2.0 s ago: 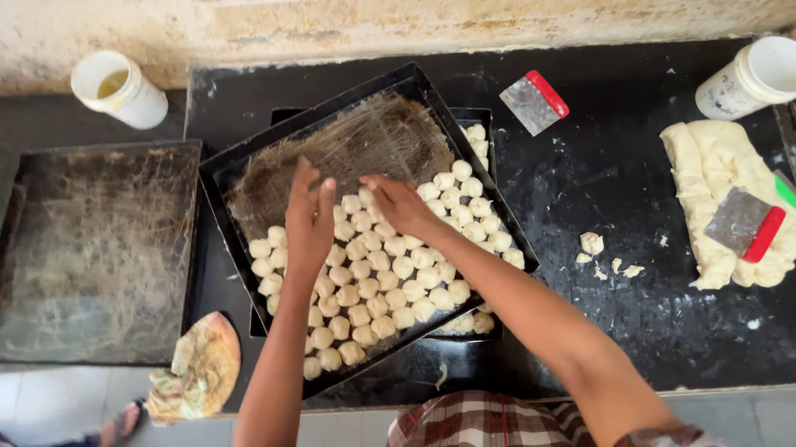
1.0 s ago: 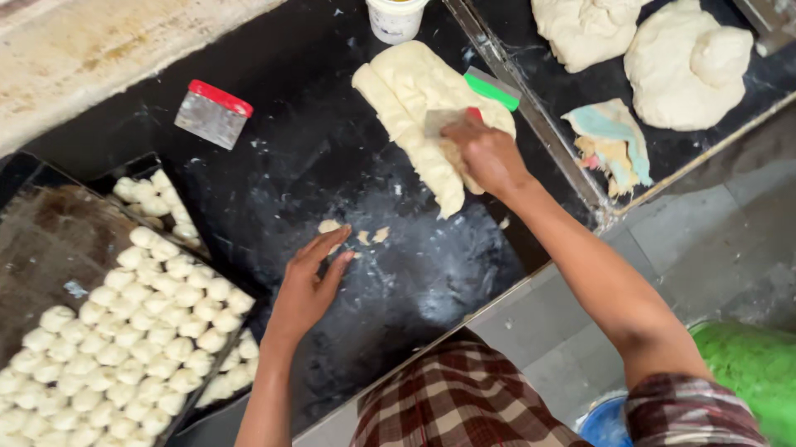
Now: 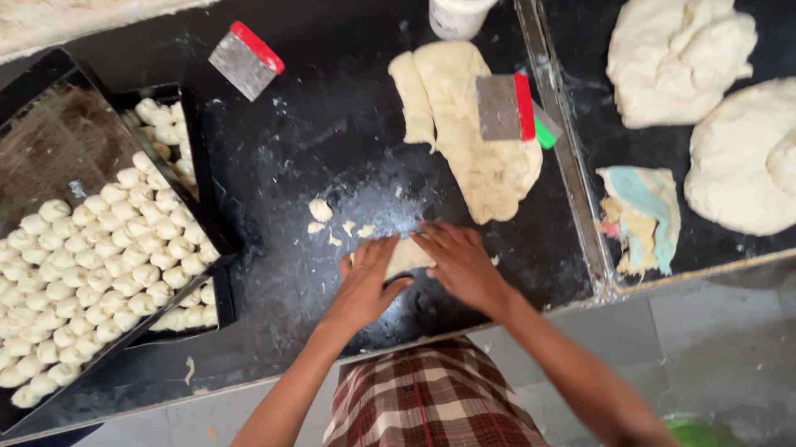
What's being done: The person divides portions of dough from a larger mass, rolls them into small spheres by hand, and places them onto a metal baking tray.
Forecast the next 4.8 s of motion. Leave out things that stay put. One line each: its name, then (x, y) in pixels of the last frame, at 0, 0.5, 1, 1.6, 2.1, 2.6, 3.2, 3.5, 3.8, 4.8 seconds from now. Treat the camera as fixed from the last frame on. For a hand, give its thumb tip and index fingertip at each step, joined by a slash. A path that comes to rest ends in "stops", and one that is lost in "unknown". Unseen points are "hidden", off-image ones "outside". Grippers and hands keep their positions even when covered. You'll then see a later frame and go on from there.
red-handled metal dough scraper: (505, 107) (505, 107) (505, 107) (505, 107) (520, 111) (346, 224) (346, 234) (366, 232) (398, 219) (488, 175)
long strip of dough: (408, 255) (410, 257) (424, 254) (397, 256) (420, 255) stops
small dough ball: hidden hidden hidden hidden hidden hidden hidden (319, 265) (298, 253) (357, 258)
left hand: (406, 283)/(393, 240) (392, 278)/(389, 240) (365, 274)/(375, 248) (306, 288)/(311, 270) (312, 290)/(316, 273) (310, 295)/(303, 278) (295, 297)/(305, 274) (306, 272)/(316, 257) (295, 261)/(291, 239) (362, 271)/(366, 238)
right hand: (432, 274)/(417, 237) (440, 267)/(426, 240) (378, 306)/(390, 255) (276, 329)/(306, 266) (507, 112)/(553, 85) (353, 232)/(356, 196) (339, 246)/(347, 217) (370, 238)/(380, 212) (403, 228)/(411, 203) (425, 231)/(439, 167)

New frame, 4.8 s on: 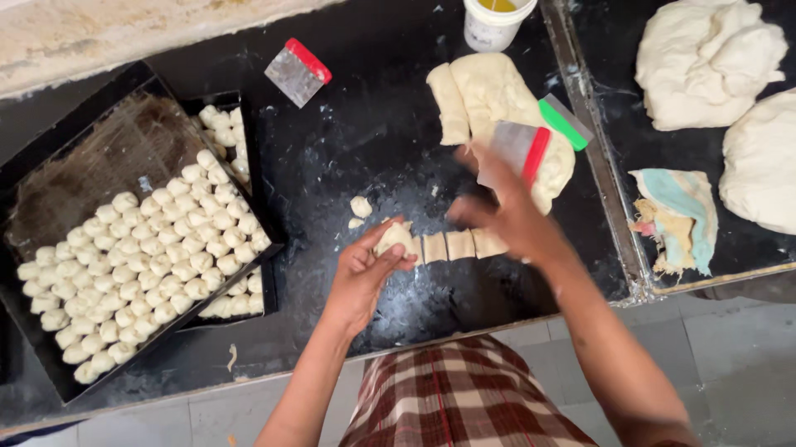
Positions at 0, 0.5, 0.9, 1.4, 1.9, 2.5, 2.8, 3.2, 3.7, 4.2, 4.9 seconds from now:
small dough ball: (394, 240) (381, 252) (371, 265) (338, 278) (252, 287) (194, 266) (198, 266) (177, 293) (125, 203) (173, 201) (145, 195)
left hand: (399, 250)/(402, 223) (389, 261)/(392, 238) (379, 284)/(374, 244) (342, 271)/(349, 253) (268, 294)/(262, 287) (215, 275)/(225, 244) (213, 271)/(231, 239) (207, 298)/(232, 269) (150, 199)/(144, 186) (182, 204)/(180, 192) (337, 258)/(346, 240)
right hand: (459, 212)/(471, 155) (393, 248)/(380, 236) (386, 251)/(376, 240) (349, 304)/(331, 266) (273, 293)/(257, 274) (227, 308)/(208, 282) (239, 298)/(224, 281) (207, 282)/(198, 227) (160, 161)/(173, 202) (204, 162)/(206, 162) (356, 249)/(365, 228)

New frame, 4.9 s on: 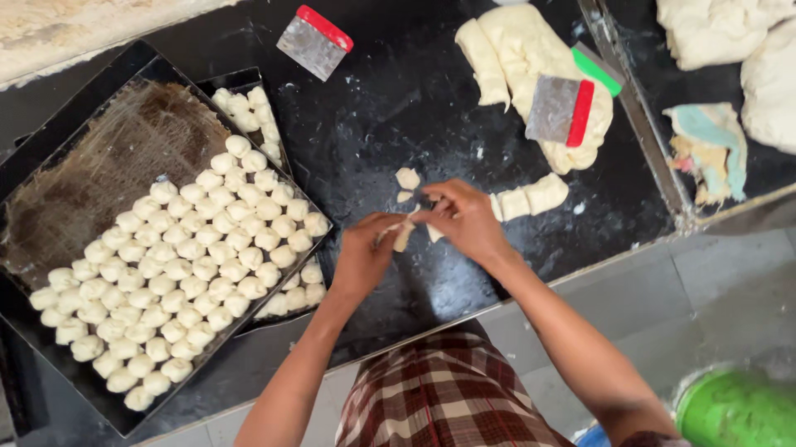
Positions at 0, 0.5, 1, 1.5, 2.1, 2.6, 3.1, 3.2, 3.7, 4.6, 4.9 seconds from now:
small dough ball: (405, 231) (444, 212) (444, 202) (437, 226) (369, 248) (216, 266) (199, 186) (190, 188) (188, 178) stops
small dough ball: hidden hidden hidden hidden hidden hidden hidden hidden (404, 230) (450, 220) (427, 236)
left hand: (402, 229)/(404, 211) (435, 229)/(434, 201) (446, 219)/(446, 189) (434, 239)/(431, 220) (365, 253)/(373, 224) (199, 259)/(161, 213) (204, 184)/(201, 168) (194, 183)/(206, 174) (385, 239)/(397, 212) (442, 235)/(445, 205) (434, 239)/(431, 225)
right hand: (421, 218)/(425, 196) (456, 216)/(449, 187) (464, 198)/(449, 162) (467, 247)/(447, 209) (381, 269)/(374, 259) (222, 279)/(195, 264) (237, 161)/(227, 149) (358, 185)/(350, 174) (420, 226)/(416, 212) (473, 223)/(464, 209) (463, 254)/(459, 249)

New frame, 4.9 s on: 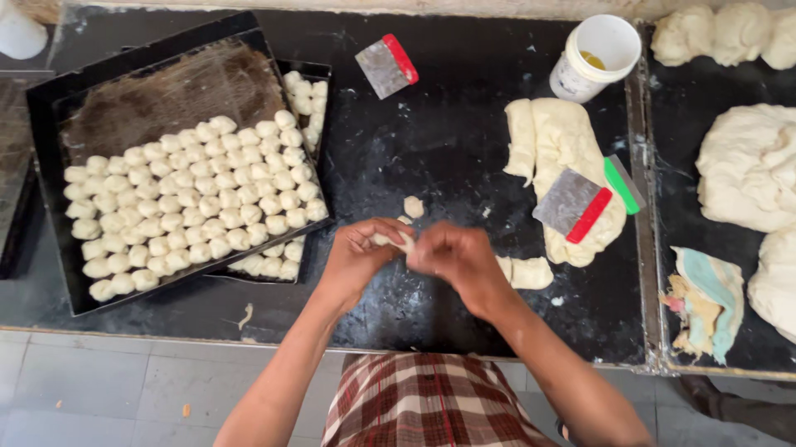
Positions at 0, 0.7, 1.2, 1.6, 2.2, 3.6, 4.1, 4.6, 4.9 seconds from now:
small dough ball: (396, 242) (327, 229) (199, 198) (186, 144) hidden hidden hidden hidden hidden
small dough ball: hidden hidden hidden hidden (449, 255) (442, 266) (408, 257) (327, 233) (283, 209)
left hand: (401, 249)/(404, 235) (320, 235)/(340, 216) (170, 180)/(205, 152) (179, 142)/(191, 127) (388, 250)/(401, 221) (437, 274)/(447, 255) (408, 278)/(414, 255) (339, 239)/(341, 231) (268, 211)/(296, 199)
right hand: (418, 268)/(418, 264) (332, 257)/(319, 239) (227, 209)/(189, 177) (260, 103)/(261, 89) (457, 257)/(452, 242) (438, 273)/(440, 252) (427, 259)/(423, 244) (349, 244)/(346, 228) (287, 246)/(279, 227)

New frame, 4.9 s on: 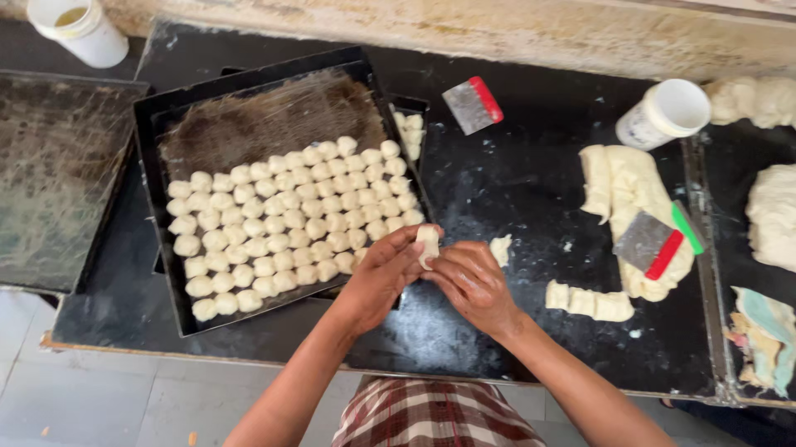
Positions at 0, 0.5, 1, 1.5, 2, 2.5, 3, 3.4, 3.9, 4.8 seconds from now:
small dough ball: (428, 242) (353, 221) (335, 148) hidden hidden hidden hidden hidden hidden hidden
small dough ball: hidden hidden hidden (568, 278) (514, 268) (514, 252) (555, 275) (545, 287) (513, 259) (368, 221)
left hand: (418, 244)/(437, 233) (365, 227)/(379, 205) (342, 144)/(341, 140) (510, 253)/(515, 243) (483, 255)/(479, 241) (516, 248)/(511, 230) (547, 282)/(554, 260) (557, 304)/(563, 286) (503, 269)/(504, 255) (353, 214)/(338, 172)
right hand: (427, 278)/(429, 260) (371, 240)/(377, 198) (408, 161)/(400, 149) (572, 288)/(575, 269) (520, 271)/(512, 260) (570, 283)/(559, 264) (568, 301)/(572, 282) (558, 286)/(556, 273) (522, 276)/(511, 251) (394, 223)/(379, 203)

